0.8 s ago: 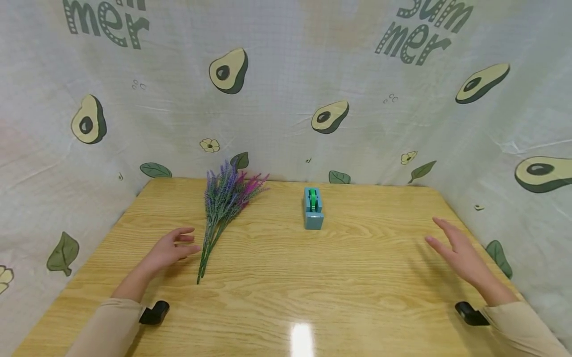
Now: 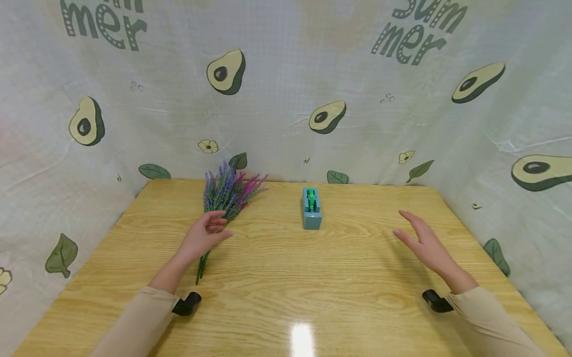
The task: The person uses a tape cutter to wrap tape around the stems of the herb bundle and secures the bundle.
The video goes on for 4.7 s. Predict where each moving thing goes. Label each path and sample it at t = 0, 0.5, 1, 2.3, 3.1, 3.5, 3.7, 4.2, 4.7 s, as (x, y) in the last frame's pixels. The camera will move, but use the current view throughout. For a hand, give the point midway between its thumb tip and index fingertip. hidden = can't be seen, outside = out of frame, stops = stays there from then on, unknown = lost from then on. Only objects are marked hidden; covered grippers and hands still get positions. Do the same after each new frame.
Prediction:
left hand: (227, 224) (250, 219) (264, 216) (295, 211) (310, 211) stops
right hand: (403, 222) (384, 221) (370, 219) (336, 214) (319, 215) (315, 214) stops

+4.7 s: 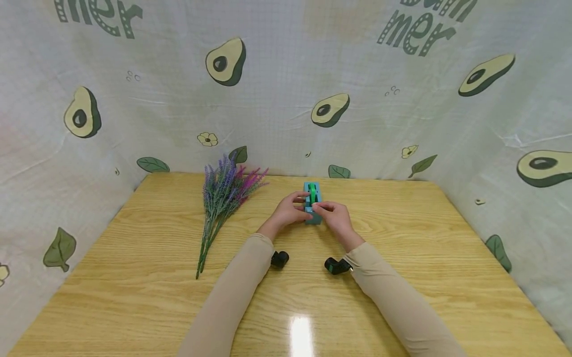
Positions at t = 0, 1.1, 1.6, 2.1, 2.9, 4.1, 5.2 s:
left hand: (314, 206) (314, 206) (314, 206) (313, 206) (313, 205) (239, 201) (204, 236)
right hand: (315, 207) (318, 215) (319, 222) (320, 236) (323, 260) (323, 269) (325, 271)

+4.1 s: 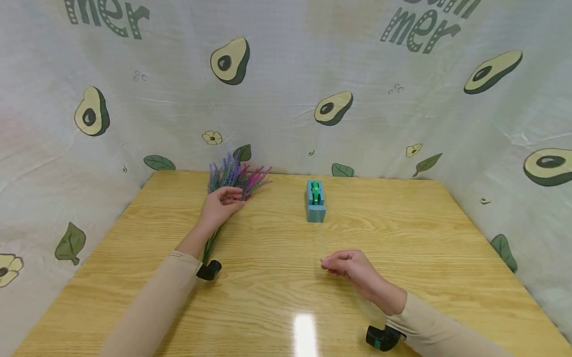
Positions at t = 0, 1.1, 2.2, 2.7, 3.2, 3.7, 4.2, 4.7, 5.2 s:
artificial lavender bundle: (229, 186) (229, 186) (230, 198) (229, 183) (243, 200) (241, 193) (240, 187) (243, 200) (245, 228)
left hand: (242, 198) (208, 232) (210, 226) (212, 208) (221, 230) (214, 215) (207, 210) (198, 221) (192, 239)
right hand: (325, 266) (326, 268) (327, 267) (326, 266) (327, 266) (329, 263) (331, 257) (339, 241) (343, 228)

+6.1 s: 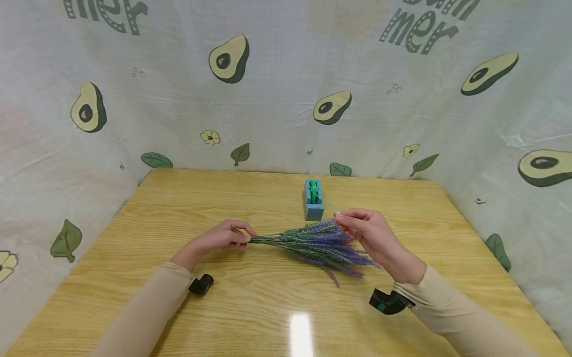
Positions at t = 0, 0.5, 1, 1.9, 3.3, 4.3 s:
artificial lavender bundle: (308, 242) (341, 242) (375, 238) (371, 241) (379, 249) (382, 250)
left hand: (253, 240) (289, 239) (320, 238) (310, 235) (313, 251) (315, 250)
right hand: (340, 218) (338, 217) (332, 220) (315, 240) (313, 263) (315, 266)

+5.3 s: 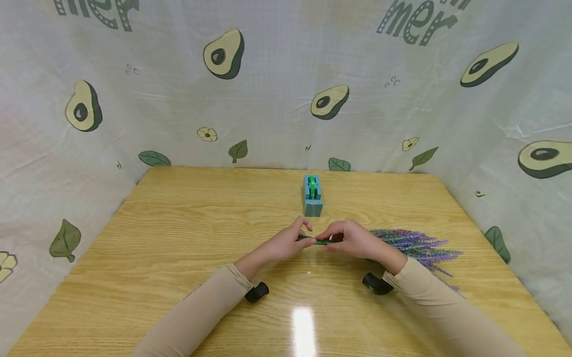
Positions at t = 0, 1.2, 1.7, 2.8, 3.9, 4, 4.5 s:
artificial lavender bundle: (382, 246) (383, 240) (384, 237) (383, 232) (378, 252) (378, 247) (381, 232)

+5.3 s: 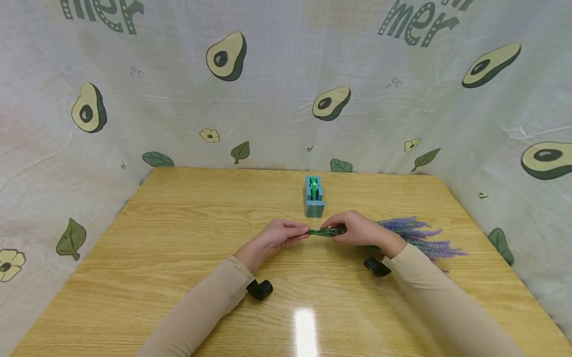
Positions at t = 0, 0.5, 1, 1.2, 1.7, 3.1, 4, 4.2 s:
artificial lavender bundle: (384, 236) (382, 235) (383, 228) stops
left hand: (309, 231) (308, 230) (309, 228) (309, 228) (310, 228) (310, 226) (309, 218) (307, 217)
right hand: (329, 238) (330, 236) (331, 234) (330, 233) (331, 234) (330, 230) (331, 226) (332, 225)

